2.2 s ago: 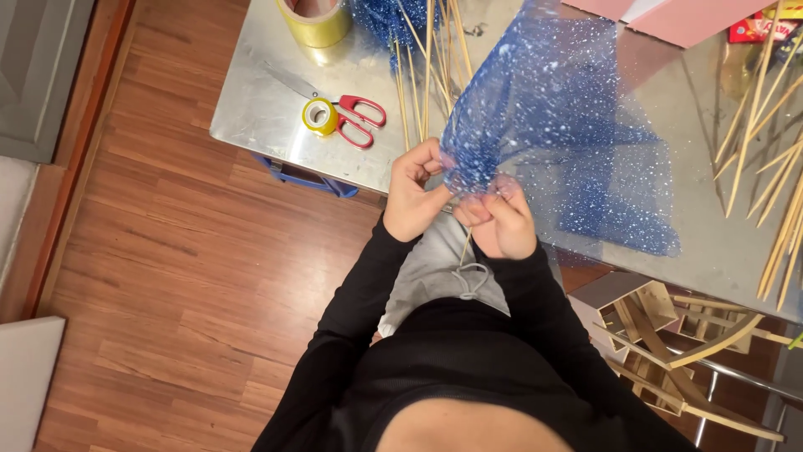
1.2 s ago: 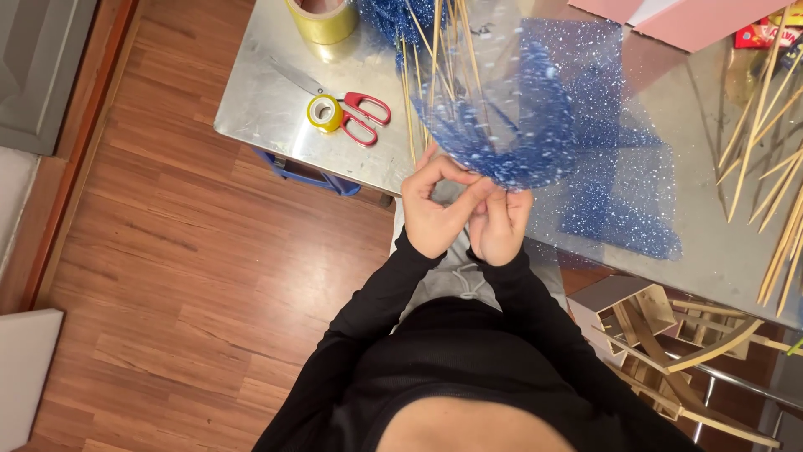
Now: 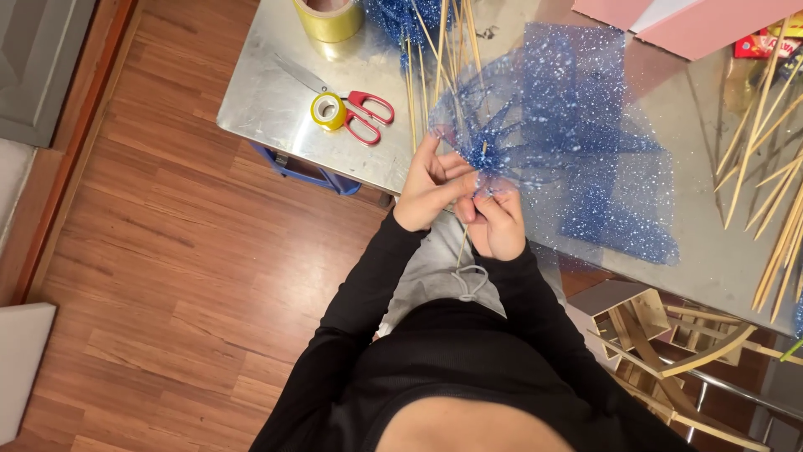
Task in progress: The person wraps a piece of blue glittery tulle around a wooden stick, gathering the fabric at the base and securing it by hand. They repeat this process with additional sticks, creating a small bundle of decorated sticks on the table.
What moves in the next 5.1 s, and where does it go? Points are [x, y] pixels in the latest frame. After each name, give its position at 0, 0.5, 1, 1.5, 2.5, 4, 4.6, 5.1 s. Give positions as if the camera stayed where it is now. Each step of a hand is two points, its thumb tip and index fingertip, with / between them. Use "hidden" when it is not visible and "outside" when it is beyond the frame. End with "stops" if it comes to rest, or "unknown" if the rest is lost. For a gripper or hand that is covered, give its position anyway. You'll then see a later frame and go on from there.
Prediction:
blue tulle-wrapped wooden stick: [487, 153] [491, 144] [509, 148] [502, 146] [529, 146] [532, 81] outside outside
left hand: [474, 182]/[458, 139] [491, 164]/[477, 139] [499, 175]/[470, 95] [491, 141]/[482, 104] [489, 138]/[441, 61] [502, 101]/[472, 64] [514, 71]/[510, 39] [485, 53]/[489, 13]
right hand: [472, 187]/[467, 207] [487, 176]/[468, 199] [507, 182]/[481, 198] [504, 177]/[477, 193] [535, 157]/[509, 183] [523, 101]/[523, 106] [508, 0]/outside outside

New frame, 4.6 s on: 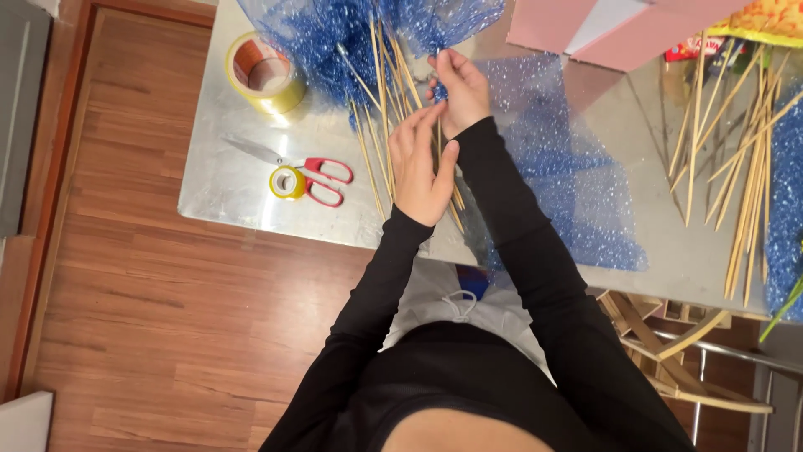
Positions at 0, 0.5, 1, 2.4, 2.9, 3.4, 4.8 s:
blue tulle-wrapped wooden stick: [442, 50] [420, 22] [460, 75] [474, 87] stops
blue glittery tulle piece: [571, 207] [571, 207] [571, 207] [572, 207] [565, 231] [577, 226] [566, 213]
long blue glittery tulle sheet: [533, 157] [533, 157] [533, 157] [533, 157] [541, 209] [572, 176] [572, 176]
left hand: [452, 140]/[444, 106] [428, 103]/[425, 66] [478, 141]/[469, 115] [593, 89]/[573, 90] [531, 248]/[570, 210] [561, 210]/[536, 192] [529, 181]/[568, 151]
right hand: [440, 55]/[437, 53] [417, 31]/[438, 33] [468, 117]/[465, 104] [631, 216]/[616, 226] [614, 219]/[638, 199] [670, 263]/[652, 238] [609, 172]/[604, 173]

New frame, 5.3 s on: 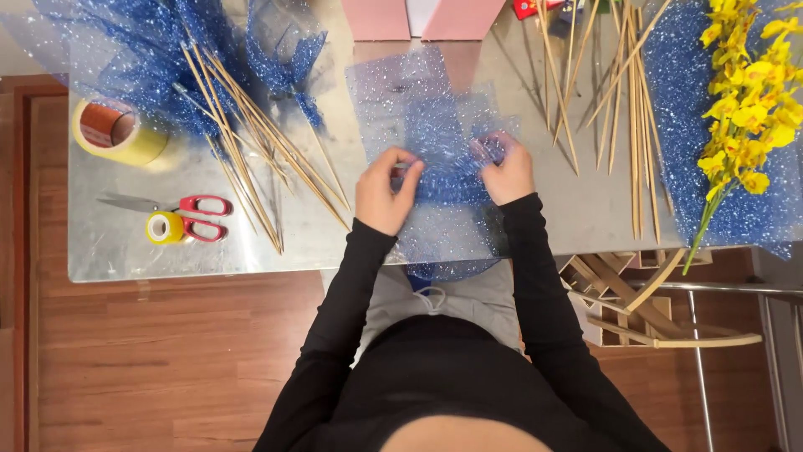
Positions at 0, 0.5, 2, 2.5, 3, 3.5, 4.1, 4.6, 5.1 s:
blue glittery tulle piece: [449, 161] [446, 154] [440, 155] [471, 123] [433, 121] [433, 126] [448, 128] stops
left hand: [426, 162]/[420, 163] [393, 144]/[387, 146] [447, 229]/[421, 163] [434, 175]/[405, 135] [430, 159]/[390, 149] [441, 161]/[424, 149] [442, 175]/[438, 161] [449, 180]/[431, 160] [441, 171]/[433, 151]
right hand: [470, 147]/[480, 143] [477, 138]/[484, 134] [484, 168]/[485, 184] [543, 151]/[544, 139] [474, 171]/[477, 175] [452, 170]/[454, 168] [466, 174]/[469, 163] [457, 173]/[460, 162] [450, 183]/[451, 172]

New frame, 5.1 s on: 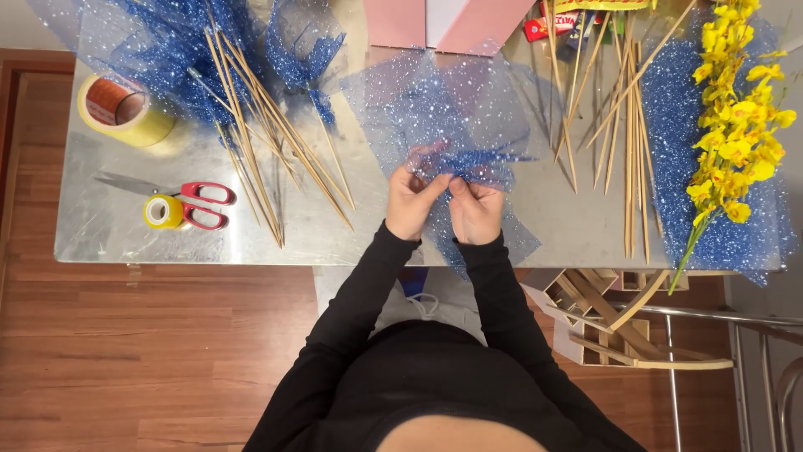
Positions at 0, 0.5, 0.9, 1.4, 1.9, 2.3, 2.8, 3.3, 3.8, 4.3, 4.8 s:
blue glittery tulle piece: [462, 136] [469, 144] [461, 143] [471, 154] [486, 136] [476, 135] [472, 138] [475, 136] [484, 160] [558, 172] [587, 170]
left hand: [455, 171]/[449, 152] [449, 184]/[439, 169] [437, 152]/[413, 148] [441, 131]/[439, 121] [466, 181]/[457, 160] [450, 174]/[449, 167] [465, 177]/[457, 178] [460, 177]/[444, 180] [460, 197]/[448, 186] [533, 214]/[524, 213] [567, 211]/[557, 221]
right hand: [456, 187]/[458, 176] [462, 188]/[465, 178] [465, 191]/[468, 192] [475, 197]/[477, 193] [475, 175]/[478, 184] [473, 181]/[468, 189] [475, 176]/[472, 186] [463, 176]/[462, 184] [457, 197]/[461, 219] [531, 214]/[541, 201] [590, 227]/[576, 231]

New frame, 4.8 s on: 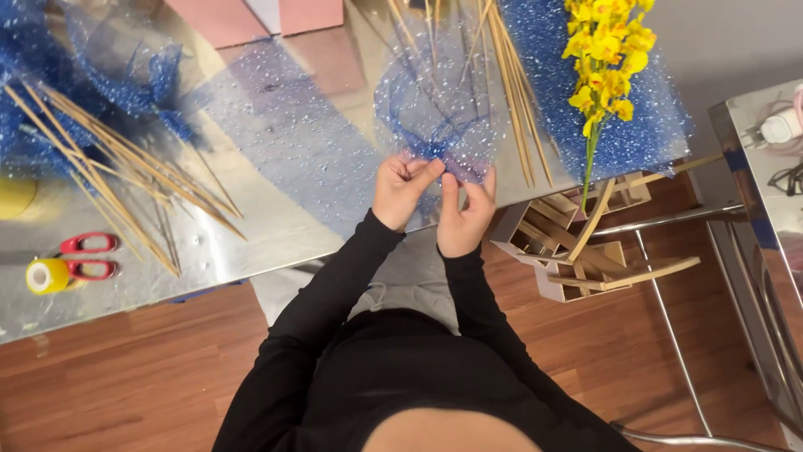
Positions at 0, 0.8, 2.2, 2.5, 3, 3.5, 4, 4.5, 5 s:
blue glittery tulle piece: [437, 119] [472, 89] [478, 96] [483, 102] [405, 112] [287, 103] [307, 99] [348, 111] [349, 121]
wooden stick: hidden hidden [496, 179] [488, 236] [446, 199] [417, 220] [372, 199] [376, 223] [378, 222]
left hand: [441, 166]/[435, 178] [476, 131]/[464, 141] [481, 130]/[471, 142] [488, 138]/[479, 147] [418, 150]/[413, 164] [312, 141]/[307, 153] [325, 149]/[329, 167] [364, 164]/[356, 153] [362, 167]/[352, 134]
right hand: [449, 176]/[442, 184] [507, 141]/[518, 119] [495, 187]/[516, 171] [488, 266]/[506, 238] [422, 195]/[428, 151] [418, 223]/[399, 205] [364, 184]/[360, 177] [354, 165]/[365, 156] [384, 163]/[386, 167]

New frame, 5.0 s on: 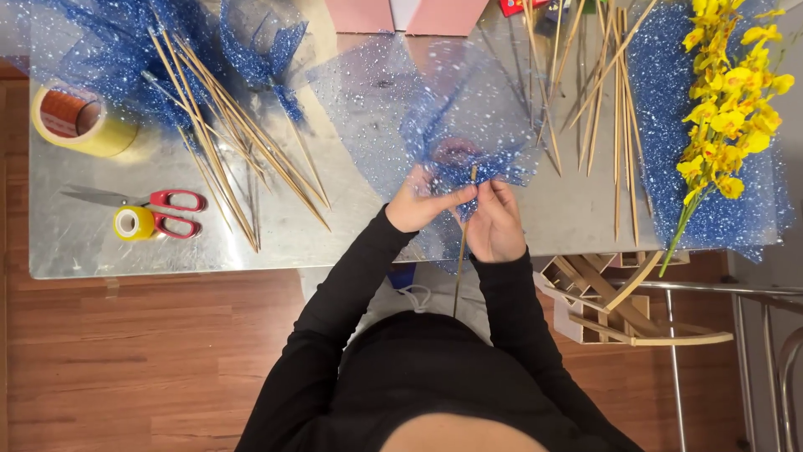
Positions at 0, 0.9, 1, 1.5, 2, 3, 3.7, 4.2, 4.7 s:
blue glittery tulle piece: [470, 138] [471, 146] [467, 149] [483, 148] [471, 151] [464, 143] [475, 145] [477, 145] [485, 144]
wooden stick: [464, 241] [467, 254] [466, 255] [465, 255] [471, 257] [462, 258] [467, 257] stops
left hand: [483, 191]/[478, 154] [480, 199]/[471, 191] [477, 203]/[469, 186] [469, 201]/[470, 187] [462, 184]/[453, 101] [455, 189]/[450, 197] [464, 197]/[452, 188] [460, 193]/[447, 175] [472, 194]/[467, 188]
right hand: [486, 185]/[486, 188] [480, 190]/[479, 191] [473, 202]/[477, 197] [486, 202]/[485, 206] [485, 196]/[489, 196] [471, 189]/[465, 184] [478, 195]/[474, 187] [479, 194]/[476, 199] [476, 195]/[476, 190]

